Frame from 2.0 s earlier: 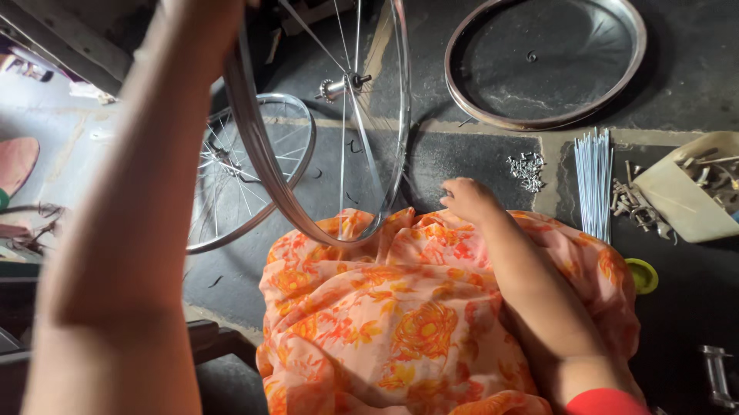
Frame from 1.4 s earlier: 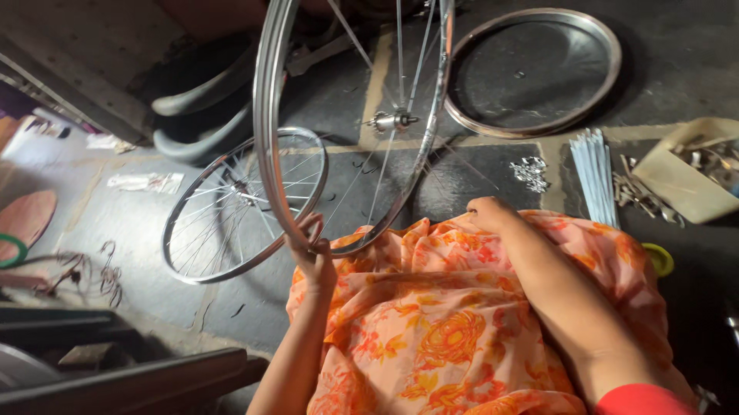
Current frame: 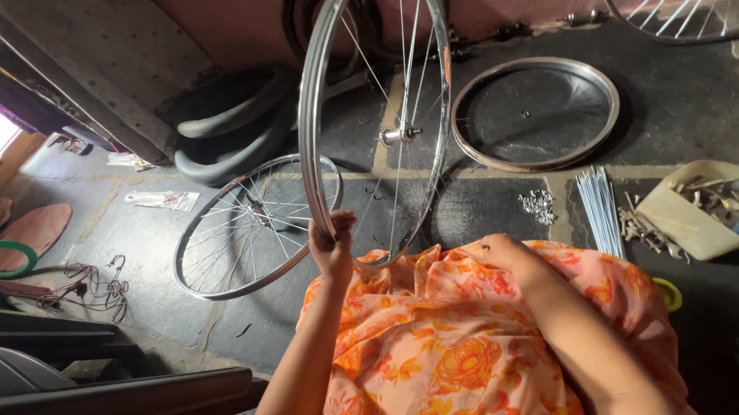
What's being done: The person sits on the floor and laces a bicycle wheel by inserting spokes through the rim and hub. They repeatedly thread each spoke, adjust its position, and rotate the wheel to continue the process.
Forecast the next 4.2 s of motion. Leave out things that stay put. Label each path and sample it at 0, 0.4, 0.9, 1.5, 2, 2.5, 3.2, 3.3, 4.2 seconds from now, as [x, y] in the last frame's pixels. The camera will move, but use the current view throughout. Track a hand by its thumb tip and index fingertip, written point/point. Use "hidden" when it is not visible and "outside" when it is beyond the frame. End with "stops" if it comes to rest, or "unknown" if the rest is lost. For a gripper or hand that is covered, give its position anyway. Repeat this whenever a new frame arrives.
partly laced silver bicycle wheel: [379, 127] [383, 132] [373, 144] [392, 145] [395, 144] [386, 139] [397, 130] stops
thin steel spoke: hidden hidden hidden hidden [475, 114] [474, 99] [474, 86] [472, 85] [486, 99]
left hand: [345, 230]/[337, 218] [380, 256]/[363, 240] [341, 154]/[332, 113] [378, 245]/[338, 219] [351, 198]/[345, 122] [317, 203]/[323, 127] [327, 207]/[336, 141] stops
right hand: [470, 256]/[477, 246] [468, 256]/[476, 248] [471, 252]/[475, 243] [466, 256]/[474, 247] [474, 255]/[476, 250] [466, 232]/[466, 225] [446, 126]/[447, 126] [443, 124]/[444, 124] [453, 122]/[455, 120]

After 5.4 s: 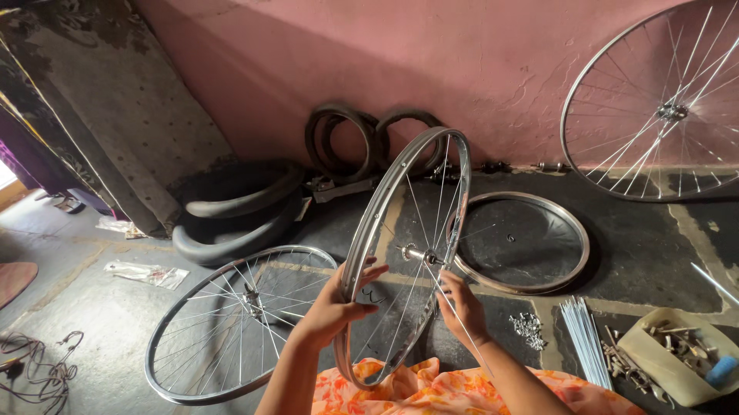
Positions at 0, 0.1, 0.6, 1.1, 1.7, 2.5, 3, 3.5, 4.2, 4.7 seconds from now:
thin steel spoke: [458, 319] [453, 305] hidden hidden hidden hidden [487, 271] [488, 294] [485, 300] [420, 225]
thin steel spoke: hidden hidden hidden hidden hidden hidden hidden [464, 235] [479, 237] [490, 238]
left hand: [373, 314]/[374, 256] [376, 318]/[376, 261] [383, 327]/[384, 275] [383, 328]/[386, 279] [382, 334]/[383, 284] [361, 339]/[369, 287] [357, 343]/[366, 286] [353, 350]/[363, 292] [340, 353]/[350, 301] [361, 366]/[372, 315]
right hand: [437, 295]/[444, 277] [448, 309]/[460, 284] [462, 341]/[462, 313] [461, 347]/[457, 327] [459, 348]/[455, 328] [446, 281]/[448, 271] [441, 272]/[447, 262] [441, 277]/[442, 273] [449, 285]/[451, 280] [425, 274]/[424, 260]

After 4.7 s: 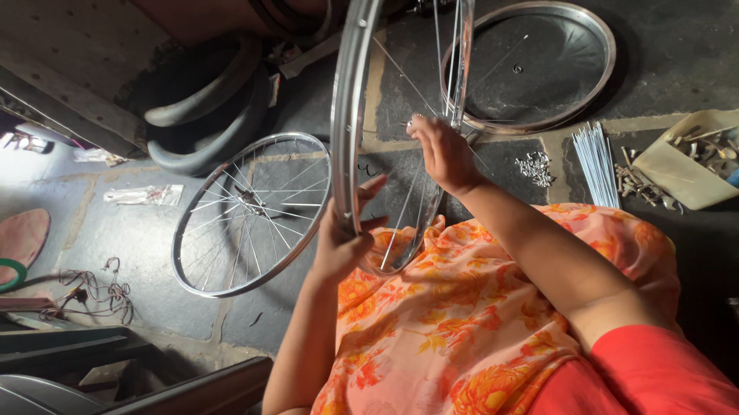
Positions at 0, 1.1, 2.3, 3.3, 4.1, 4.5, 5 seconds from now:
partly laced silver bicycle wheel: [404, 120] [408, 120] [408, 107] [393, 117] [404, 113] [406, 112] [423, 111]
thin steel spoke: [404, 76] [409, 56] hidden hidden hidden hidden hidden
thin steel spoke: [490, 73] [506, 70] [494, 43] hidden hidden hidden hidden
left hand: [365, 240]/[366, 192] [368, 244]/[368, 206] [388, 239]/[361, 208] [359, 124]/[376, 107] [342, 144]/[367, 114] [342, 153]/[372, 118] [427, 112]/[431, 98]
right hand: [419, 135]/[414, 119] [430, 105]/[440, 111] [422, 111]/[423, 106] [562, 138]/[559, 130] [532, 181]/[534, 185] [530, 178]/[529, 173] [512, 203]/[504, 205]

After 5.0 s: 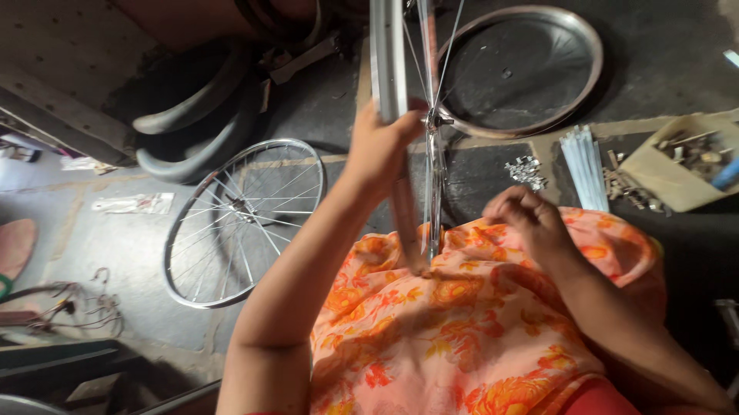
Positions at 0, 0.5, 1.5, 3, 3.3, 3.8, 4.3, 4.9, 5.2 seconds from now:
partly laced silver bicycle wheel: [413, 119] [452, 112] [447, 117] [449, 110] [451, 108] [451, 108] [448, 109] [437, 111] [434, 115]
left hand: [417, 119]/[420, 105] [472, 136]/[493, 116] [474, 122]/[480, 118] [486, 107]/[497, 101] [486, 107]/[495, 103] [486, 109]/[494, 105] [487, 110]/[495, 103] [468, 117]/[480, 106] [462, 123]/[474, 112]
right hand: [503, 208]/[495, 210] [488, 243]/[480, 241] [527, 260]/[521, 259] [491, 106]/[492, 97] [492, 105]/[491, 96] [491, 106]/[493, 96] [493, 110]/[488, 98] [499, 158]/[496, 122] [505, 231]/[536, 200]

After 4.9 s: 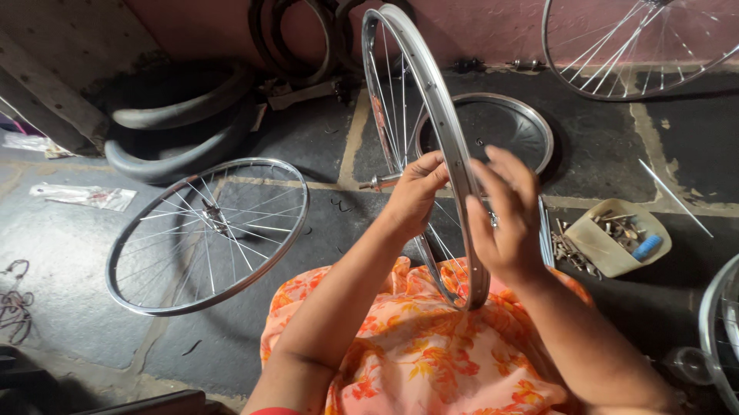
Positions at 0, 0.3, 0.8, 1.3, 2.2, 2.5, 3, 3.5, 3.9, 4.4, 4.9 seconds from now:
partly laced silver bicycle wheel: [425, 157] [423, 158] [421, 157] [416, 158] [410, 160] [408, 161] [407, 160] [398, 142] [393, 153] [412, 151] [395, 149]
thin steel spoke: hidden hidden hidden hidden hidden hidden hidden hidden [468, 104] [480, 134] [385, 111]
left hand: [451, 166]/[461, 160] [447, 170]/[457, 163] [442, 173]/[451, 163] [435, 174]/[444, 163] [432, 177]/[438, 170] [428, 174]/[440, 173] [428, 174]/[443, 163] [440, 194]/[401, 137] [331, 188]/[351, 116] [330, 189]/[355, 123] [343, 195]/[354, 133]
right hand: [477, 201]/[480, 169] [472, 270]/[503, 243] [463, 285]/[482, 265] [457, 287]/[473, 267] [455, 288]/[467, 268] [453, 290]/[467, 270] [452, 290]/[466, 269] [414, 273]/[430, 246] [420, 226]/[421, 206] [436, 143]/[434, 143] [399, 136]/[389, 115]

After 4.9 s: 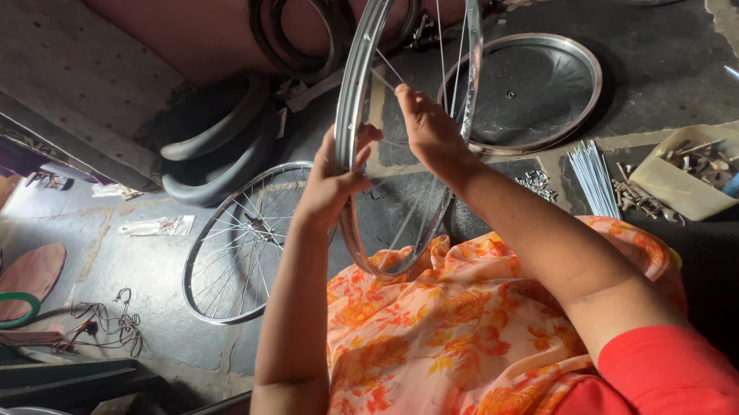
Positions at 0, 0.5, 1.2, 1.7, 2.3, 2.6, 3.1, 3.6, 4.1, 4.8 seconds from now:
partly laced silver bicycle wheel: [409, 129] [418, 132] [420, 139] [415, 149] [408, 140] [409, 141] [420, 137] [444, 134] [450, 132] [441, 136]
thin steel spoke: [395, 89] [421, 74] hidden hidden hidden hidden hidden hidden hidden hidden
left hand: [365, 188]/[364, 123] [381, 212]/[383, 156] [403, 213]/[372, 169] [392, 198]/[399, 160] [379, 219]/[375, 195] [383, 215]/[379, 192] [417, 175]/[416, 151] [481, 170]/[494, 155] [487, 151]/[498, 147] [482, 176]/[486, 176]
right hand: [415, 112]/[399, 93] [431, 106]/[446, 112] [419, 143]/[416, 137] [501, 146]/[495, 135] [547, 220]/[546, 218] [546, 215]/[546, 212] [524, 207]/[520, 201] [497, 268]/[493, 261] [500, 276]/[499, 268] [498, 293]/[498, 286]

